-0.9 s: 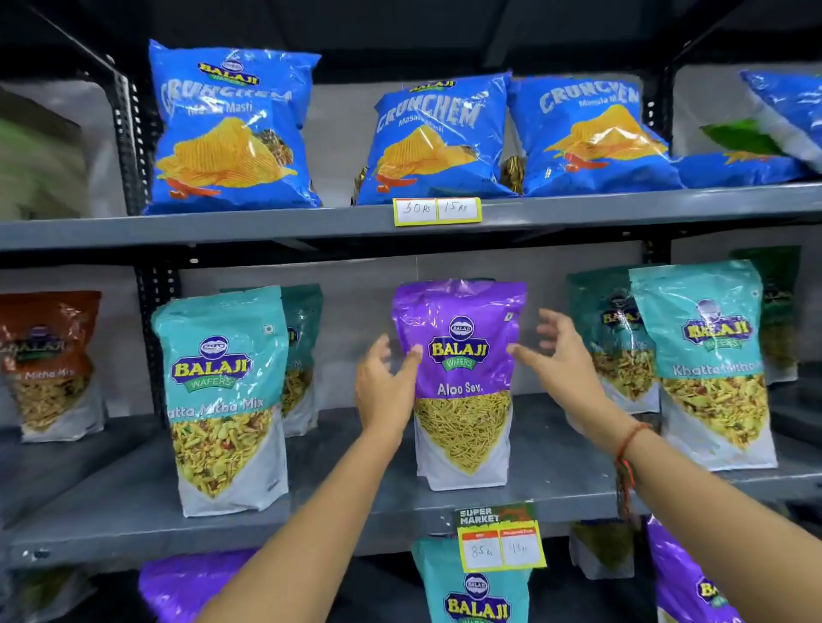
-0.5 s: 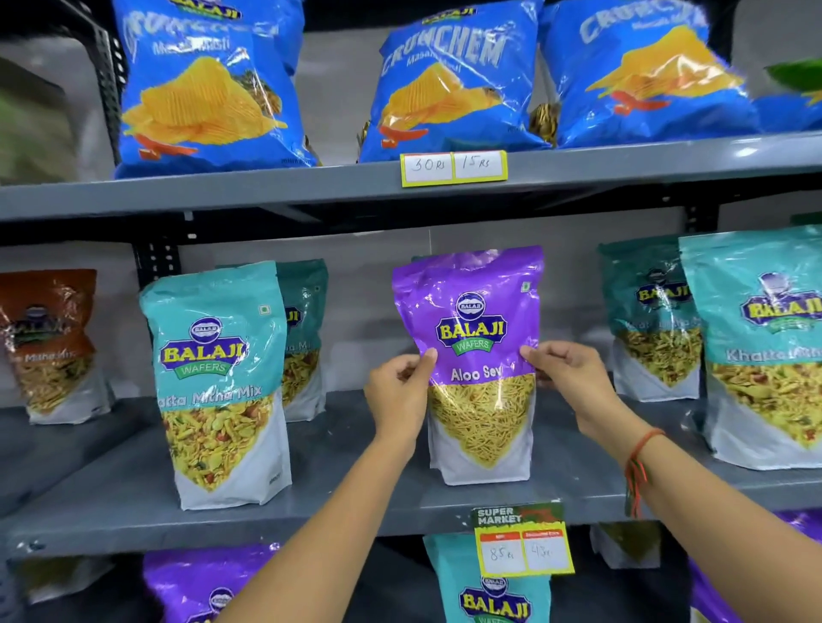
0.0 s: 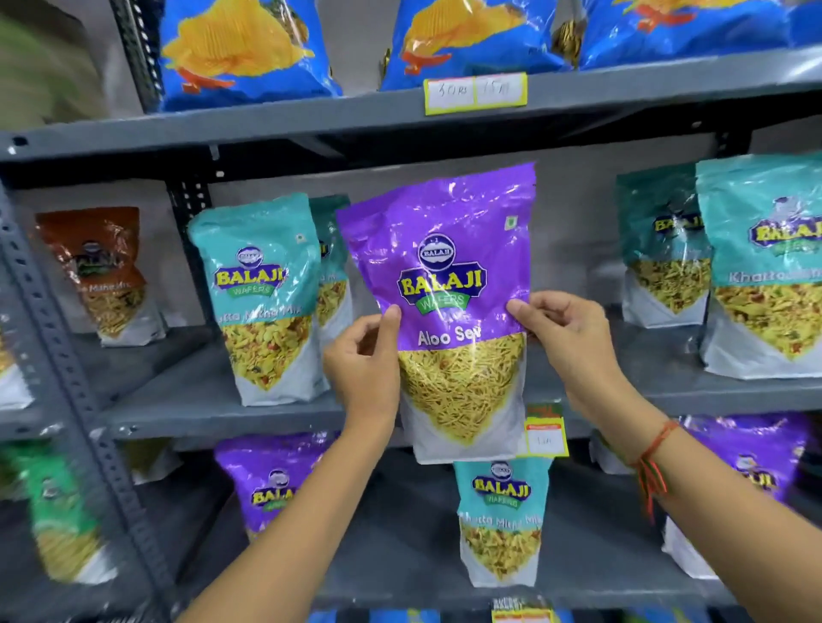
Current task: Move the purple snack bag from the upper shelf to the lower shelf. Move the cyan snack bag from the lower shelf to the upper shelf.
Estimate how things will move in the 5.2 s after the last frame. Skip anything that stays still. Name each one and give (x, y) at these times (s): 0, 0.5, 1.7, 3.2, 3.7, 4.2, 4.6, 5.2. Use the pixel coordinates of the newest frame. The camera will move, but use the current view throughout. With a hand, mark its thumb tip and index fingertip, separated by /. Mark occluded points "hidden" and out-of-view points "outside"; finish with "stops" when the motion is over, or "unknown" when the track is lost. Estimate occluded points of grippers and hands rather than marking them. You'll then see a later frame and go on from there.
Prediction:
purple Aloo Sev snack bag: (450, 315) (387, 538) (422, 429) stops
cyan Khatta Mitha snack bag: (501, 516) (501, 516) (501, 516) (497, 272) (482, 294) (481, 292) (500, 286) (506, 278)
left hand: (394, 309)/(400, 326) (335, 541)/(336, 565) (463, 500)/(447, 487) (443, 253)/(448, 271) (440, 275)/(441, 282) (465, 389)/(448, 355) (488, 380)/(463, 350) (468, 369)/(437, 338)
right hand: (509, 304)/(505, 318) (439, 525)/(458, 541) (535, 487)/(547, 492) (563, 240)/(559, 256) (534, 264)/(531, 276) (498, 382)/(506, 333) (519, 377)/(522, 328) (529, 350)/(562, 311)

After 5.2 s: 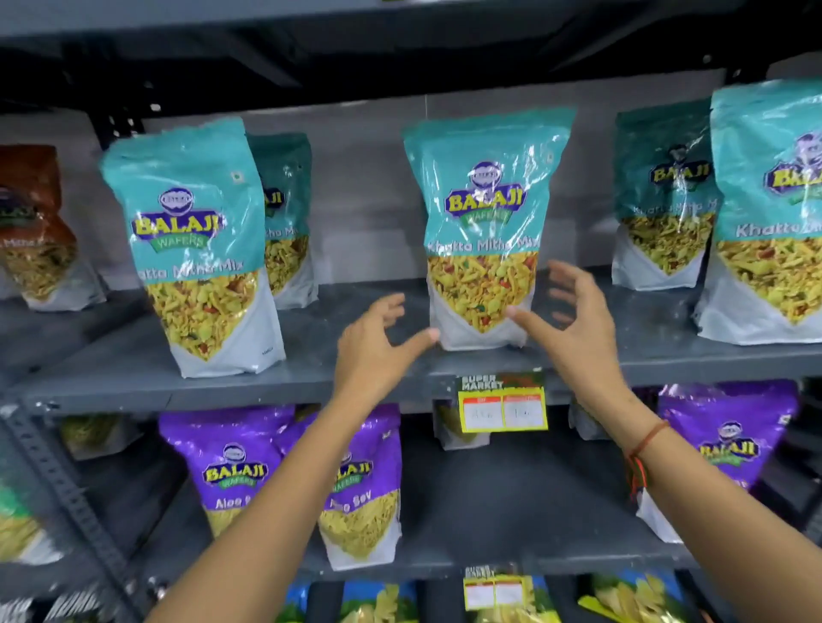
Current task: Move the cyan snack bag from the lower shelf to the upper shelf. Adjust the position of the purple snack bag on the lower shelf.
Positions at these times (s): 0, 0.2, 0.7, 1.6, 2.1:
purple Aloo Sev snack bag: (360, 488) (360, 488) (360, 488) (457, 452) (465, 455)
left hand: (439, 333)/(404, 298) (348, 392)/(339, 376) (344, 567)/(312, 528) (462, 515)/(442, 495) (469, 522)/(446, 502)
right hand: (508, 312)/(548, 267) (502, 378)/(531, 345) (392, 552)/(403, 505) (484, 528)/(489, 489) (484, 528)/(495, 487)

